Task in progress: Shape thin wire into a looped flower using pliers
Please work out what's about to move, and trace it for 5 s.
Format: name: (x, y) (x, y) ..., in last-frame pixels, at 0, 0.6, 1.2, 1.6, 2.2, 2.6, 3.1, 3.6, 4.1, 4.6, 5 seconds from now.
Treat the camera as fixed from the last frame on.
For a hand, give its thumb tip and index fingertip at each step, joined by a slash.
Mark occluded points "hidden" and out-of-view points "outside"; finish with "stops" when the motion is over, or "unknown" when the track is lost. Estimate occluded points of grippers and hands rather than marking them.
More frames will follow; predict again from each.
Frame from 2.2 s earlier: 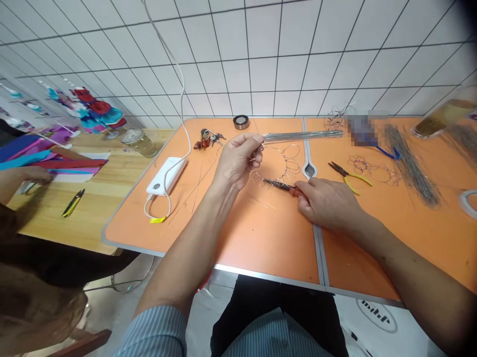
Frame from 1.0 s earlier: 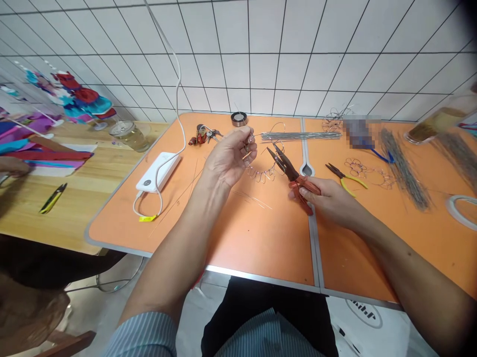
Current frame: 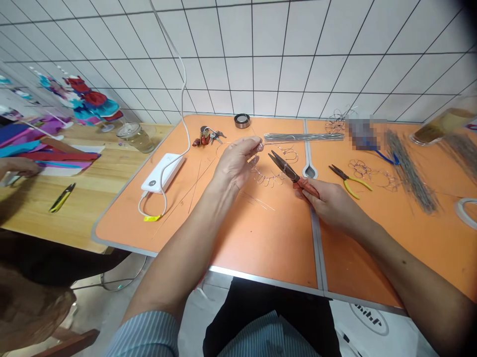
red-handled needle-nose pliers: (295, 178) (299, 174) (301, 170) stops
left hand: (263, 138)/(255, 144) (265, 136)/(258, 142) (270, 134)/(261, 140) (273, 131)/(263, 143) stops
right hand: (301, 188)/(295, 192) (316, 184)/(303, 168) (317, 181)/(307, 162) (321, 179)/(310, 162) (317, 178)/(311, 163) (318, 179)/(310, 165) (321, 179)/(310, 164) (323, 179)/(312, 163) (323, 179)/(311, 162) (319, 179)/(310, 162) (316, 181)/(305, 165)

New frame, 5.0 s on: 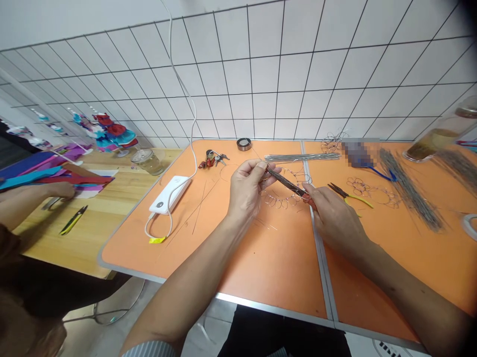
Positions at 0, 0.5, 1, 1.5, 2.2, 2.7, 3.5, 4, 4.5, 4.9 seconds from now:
right hand: (314, 201)/(303, 186) (314, 203)/(302, 187) (313, 202)/(303, 186) (302, 203)/(295, 201) (302, 204)/(299, 211) (305, 205)/(294, 194) (303, 205)/(293, 197) (303, 206)/(293, 196) (309, 208)/(295, 193) (308, 207)/(296, 193)

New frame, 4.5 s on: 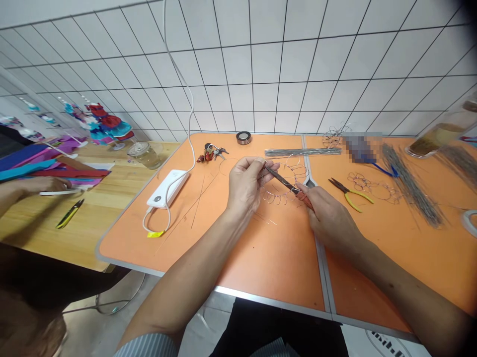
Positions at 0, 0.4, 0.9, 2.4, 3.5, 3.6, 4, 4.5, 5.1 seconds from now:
right hand: (309, 202)/(296, 188) (308, 202)/(296, 188) (309, 202)/(297, 187) (306, 202)/(295, 190) (307, 202)/(295, 187) (308, 202)/(296, 188) (305, 202)/(294, 189) (309, 201)/(299, 184) (313, 197)/(304, 181)

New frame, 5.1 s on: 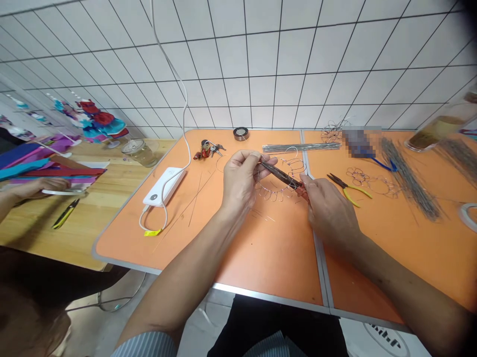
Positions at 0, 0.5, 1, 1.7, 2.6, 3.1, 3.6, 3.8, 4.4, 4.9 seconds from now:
right hand: (311, 193)/(302, 176) (311, 189)/(305, 174) (311, 189)/(306, 173) (314, 192)/(304, 174) (315, 190)/(305, 173) (312, 188)/(305, 174) (313, 192)/(303, 175) (313, 193)/(302, 175) (308, 193)/(301, 176) (299, 197)/(289, 196)

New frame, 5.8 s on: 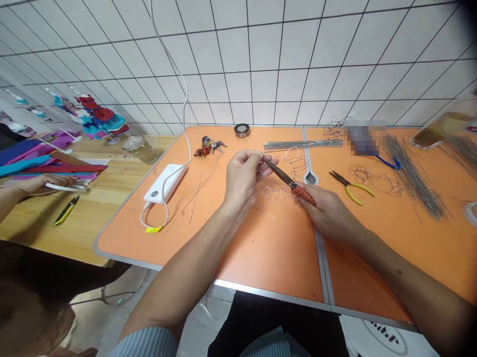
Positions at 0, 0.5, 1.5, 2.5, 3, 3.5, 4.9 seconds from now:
right hand: (298, 195)/(295, 199) (298, 196)/(295, 201) (298, 201)/(292, 203) (300, 195)/(289, 192) (301, 195)/(289, 187) (302, 197)/(288, 189) (297, 194)/(288, 191)

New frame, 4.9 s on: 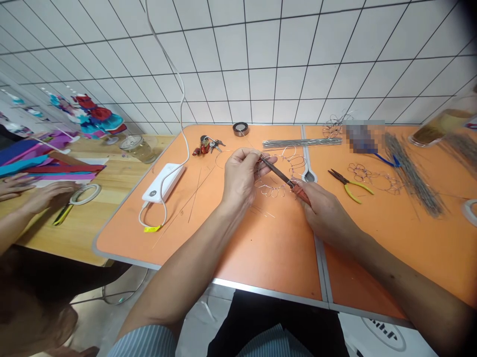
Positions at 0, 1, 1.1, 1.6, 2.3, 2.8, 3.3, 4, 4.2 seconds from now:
red-handled needle-nose pliers: (291, 183) (291, 185) (291, 185) (292, 188) (294, 189) (305, 172) (297, 174) stops
thin looped wire piece: (259, 160) (260, 160) (261, 160) (254, 158) (266, 155) (267, 150) (261, 154) stops
left hand: (262, 149)/(256, 155) (263, 149)/(257, 155) (263, 150)/(257, 155) (252, 146)/(248, 150) (271, 139)/(263, 150) (267, 138)/(260, 148) (261, 144)/(256, 150) stops
right hand: (295, 192)/(287, 189) (295, 193)/(293, 201) (295, 193)/(293, 202) (299, 196)/(295, 199) (303, 194)/(299, 201) (317, 184)/(301, 174) (317, 187)/(304, 167) stops

